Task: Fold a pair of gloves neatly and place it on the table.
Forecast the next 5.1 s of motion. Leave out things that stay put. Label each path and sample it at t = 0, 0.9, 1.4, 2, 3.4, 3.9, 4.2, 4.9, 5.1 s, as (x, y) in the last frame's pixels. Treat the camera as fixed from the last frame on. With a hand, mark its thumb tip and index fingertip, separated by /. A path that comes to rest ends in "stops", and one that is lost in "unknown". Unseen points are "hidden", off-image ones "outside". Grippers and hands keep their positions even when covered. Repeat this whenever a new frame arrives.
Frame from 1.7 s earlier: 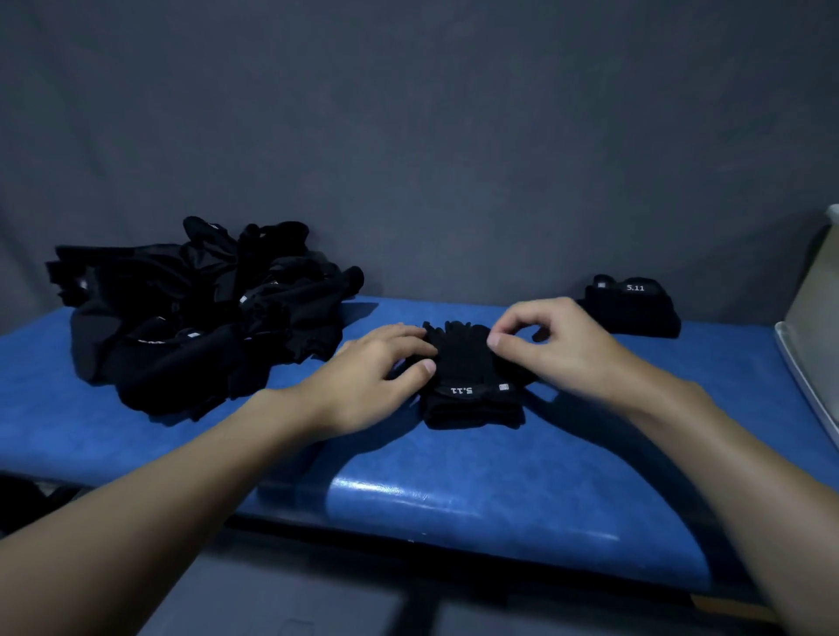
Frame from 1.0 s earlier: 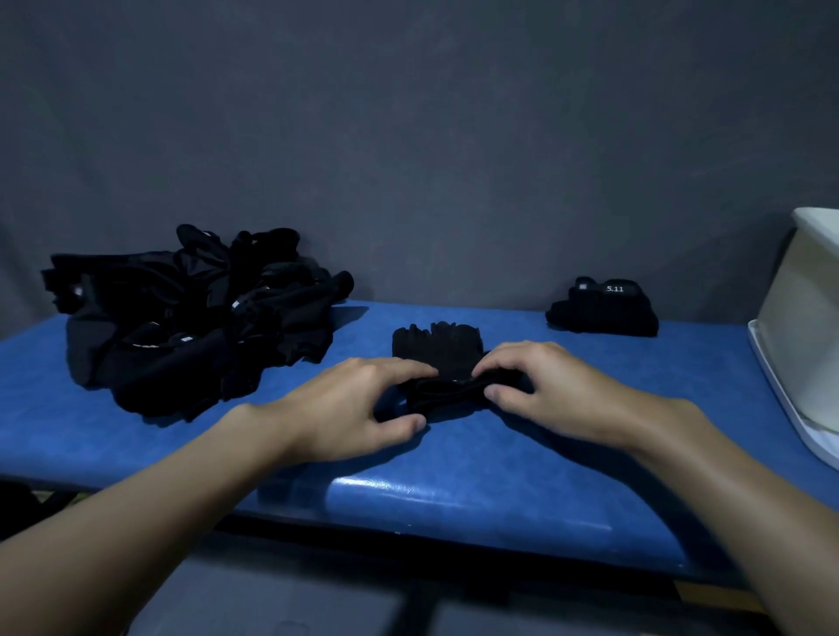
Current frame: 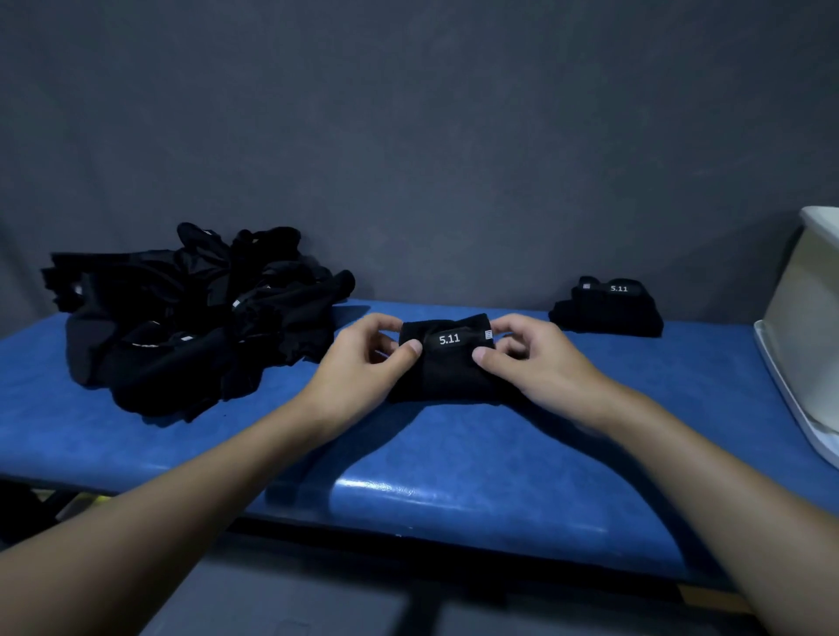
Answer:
pair of black fingerless gloves: (447, 363) (453, 370) (511, 367) (595, 358) (638, 350) stops
black fingerless glove: hidden hidden hidden hidden hidden (291, 312) (288, 309) (331, 271) (365, 288)
left hand: (416, 340)/(411, 332) (424, 377)/(421, 356) (501, 378)/(490, 350) (593, 359)/(587, 330) (330, 319)/(321, 302) (247, 332)/(238, 319) (259, 318)/(250, 306) (316, 289)/(314, 257) (351, 277)/(345, 272)
right hand: (475, 350)/(474, 340) (464, 394)/(468, 349) (533, 381)/(536, 337) (629, 358)/(643, 307) (387, 339)/(388, 306) (290, 340)/(291, 296) (303, 330)/(307, 294) (354, 287)/(355, 237) (353, 313)/(395, 251)

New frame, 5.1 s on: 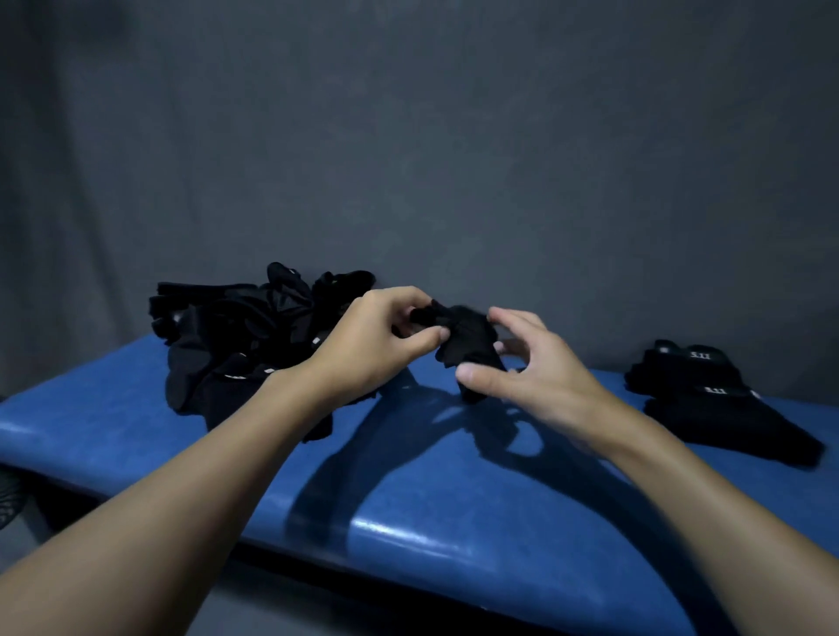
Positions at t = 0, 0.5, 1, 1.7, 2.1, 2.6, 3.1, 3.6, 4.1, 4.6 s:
black fingerless glove: (465, 344) (502, 375) (525, 381) (520, 415) (527, 451) (527, 446) (531, 470) stops
black fingerless glove: hidden hidden hidden (357, 345) (357, 345) (357, 345) (357, 345) (357, 345) (356, 348) (408, 354)
left hand: (445, 330)/(440, 325) (487, 313)/(464, 329) (500, 340)/(492, 295) (486, 349)/(465, 331) (507, 418)/(504, 384) (494, 479)/(486, 409) (453, 402)/(448, 362) (322, 378)/(320, 362) (319, 381)/(320, 365) (372, 333)/(369, 322)
right hand: (455, 368)/(485, 307) (524, 355)/(518, 356) (549, 327)/(542, 332) (531, 377)/(544, 340) (521, 443)/(515, 383) (533, 491)/(517, 397) (485, 424)/(478, 376) (365, 396)/(367, 351) (369, 356)/(374, 324) (419, 323)/(434, 306)

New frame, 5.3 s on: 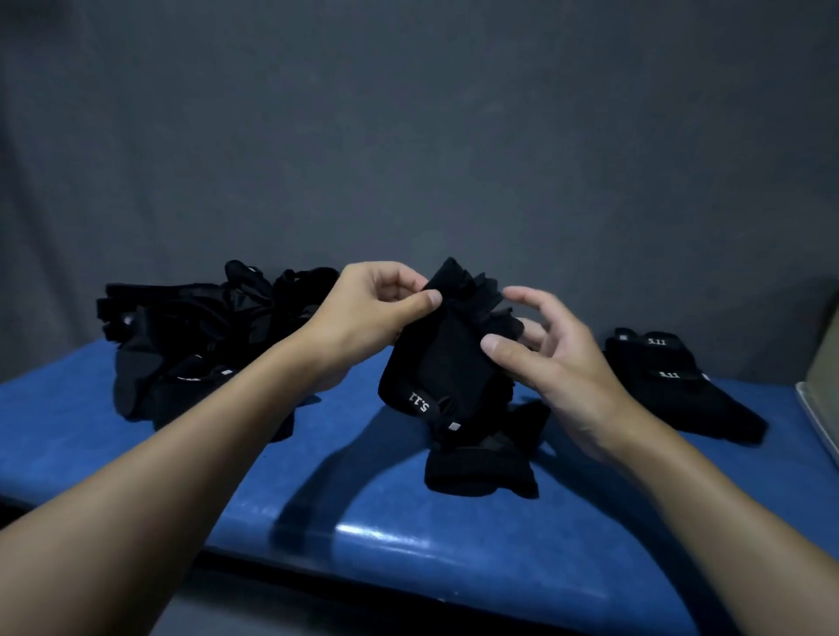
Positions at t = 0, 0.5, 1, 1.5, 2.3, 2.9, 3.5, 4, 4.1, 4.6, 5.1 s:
black fingerless glove: (482, 462) (482, 462) (482, 462) (482, 462) (482, 462) (482, 462) (482, 462) (482, 462) (482, 462) (482, 462) (485, 490)
black fingerless glove: (450, 354) (485, 365) (484, 384) (480, 415) (497, 418) (491, 423) (474, 415) (484, 421) (486, 421) (486, 423) (479, 428)
left hand: (438, 294)/(434, 301) (442, 305)/(420, 291) (453, 378)/(450, 341) (452, 407)/(445, 376) (495, 458)/(509, 419) (473, 399)/(483, 393) (446, 412)/(434, 380) (470, 449)/(475, 411) (470, 469)/(478, 418) (459, 449)/(448, 444) (451, 482)/(451, 472)
right hand: (477, 342)/(496, 289) (521, 339)/(534, 311) (508, 367)/(508, 351) (508, 393)/(505, 370) (539, 381)/(536, 384) (518, 378)/(517, 374) (489, 403)/(488, 385) (506, 437)/(491, 409) (515, 464)/(495, 414) (523, 453)/(510, 440) (531, 507)/(496, 453)

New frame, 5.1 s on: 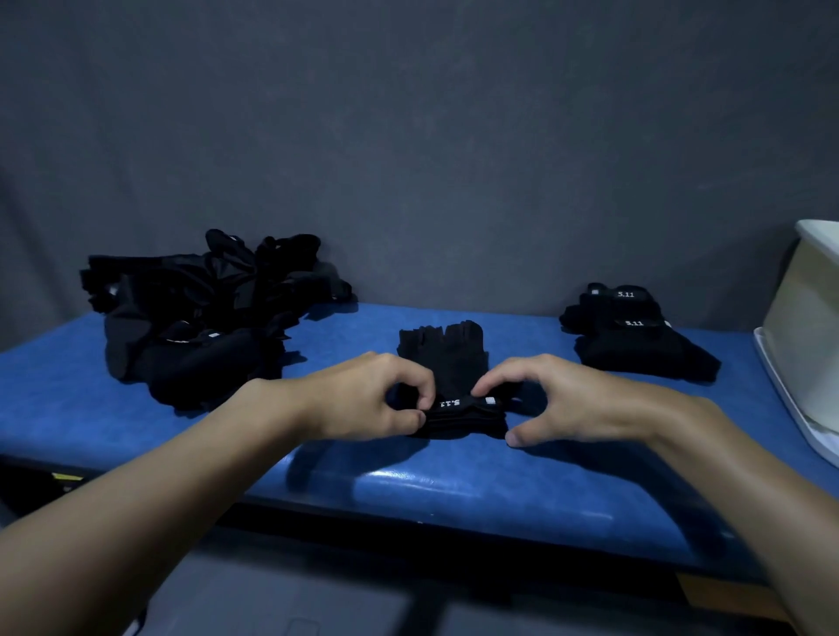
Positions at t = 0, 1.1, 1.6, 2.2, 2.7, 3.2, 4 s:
black fingerless glove: (454, 422) (463, 379) (454, 376) (516, 396) (646, 401) (650, 391) (680, 390)
black fingerless glove: (450, 371) (460, 359) (453, 357) (516, 379) (646, 385) (653, 377) (678, 375)
left hand: (426, 420)/(426, 413) (429, 356)/(407, 374) (424, 361)/(414, 340) (492, 408)/(484, 365) (639, 420)/(617, 372) (644, 401)/(625, 359) (478, 333)/(463, 316)
right hand: (499, 440)/(468, 395) (487, 352)/(482, 337) (467, 362)/(471, 308) (544, 420)/(534, 343) (675, 423)/(687, 342) (684, 411)/(698, 340) (502, 339)/(509, 289)

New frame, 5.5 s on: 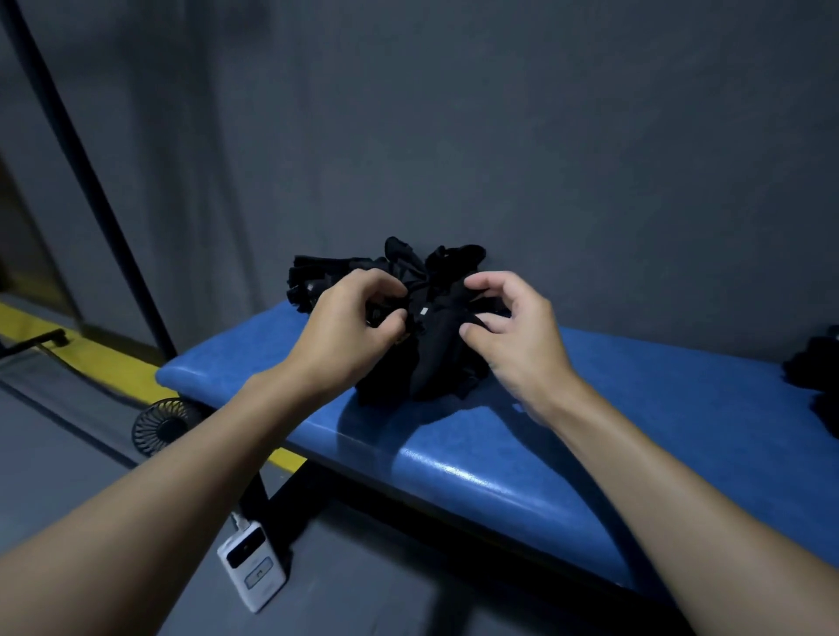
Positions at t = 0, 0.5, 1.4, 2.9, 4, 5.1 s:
black fingerless glove: (439, 334) (564, 357) (631, 336) (632, 435) stops
black fingerless glove: hidden hidden hidden hidden (494, 275) (588, 337)
left hand: (402, 311)/(405, 293) (543, 317)/(531, 295) (619, 324)/(628, 315) (582, 367)/(560, 340) (477, 283)/(479, 249) (570, 290)/(595, 250)
right hand: (467, 327)/(462, 286) (599, 329)/(598, 285) (667, 312)/(658, 309) (607, 377)/(604, 348) (513, 290)/(510, 265) (600, 302)/(596, 292)

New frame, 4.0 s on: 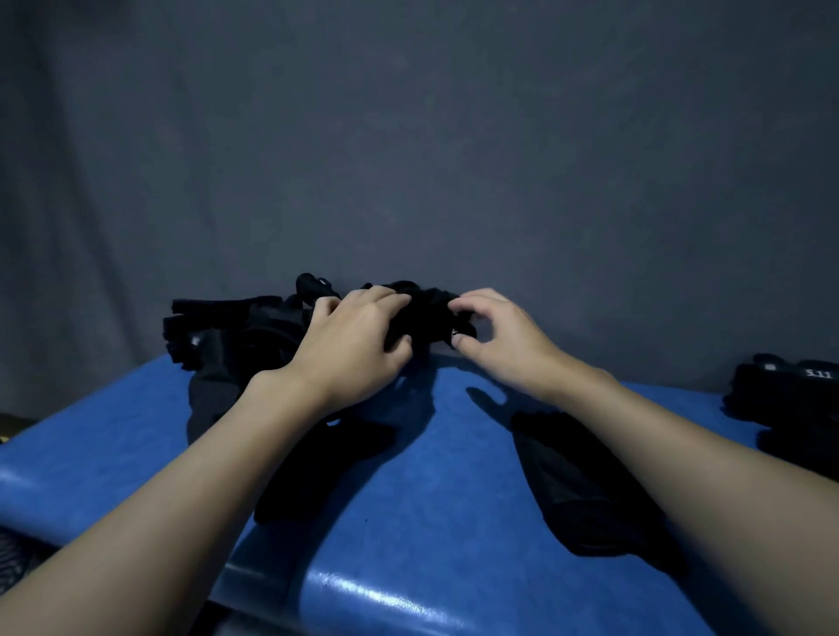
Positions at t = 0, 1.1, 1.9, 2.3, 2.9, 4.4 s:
black fingerless glove: (430, 317) (550, 401) (579, 415) (605, 417) (640, 406) (629, 467)
left hand: (411, 330)/(410, 288) (526, 344)/(551, 295) (562, 354)/(560, 351) (574, 341)/(566, 351) (594, 372)/(576, 332) (633, 516)/(623, 478)
right hand: (453, 334)/(447, 304) (561, 358)/(554, 344) (603, 375)/(624, 296) (616, 370)/(631, 319) (662, 342)/(666, 350) (648, 447)/(650, 435)

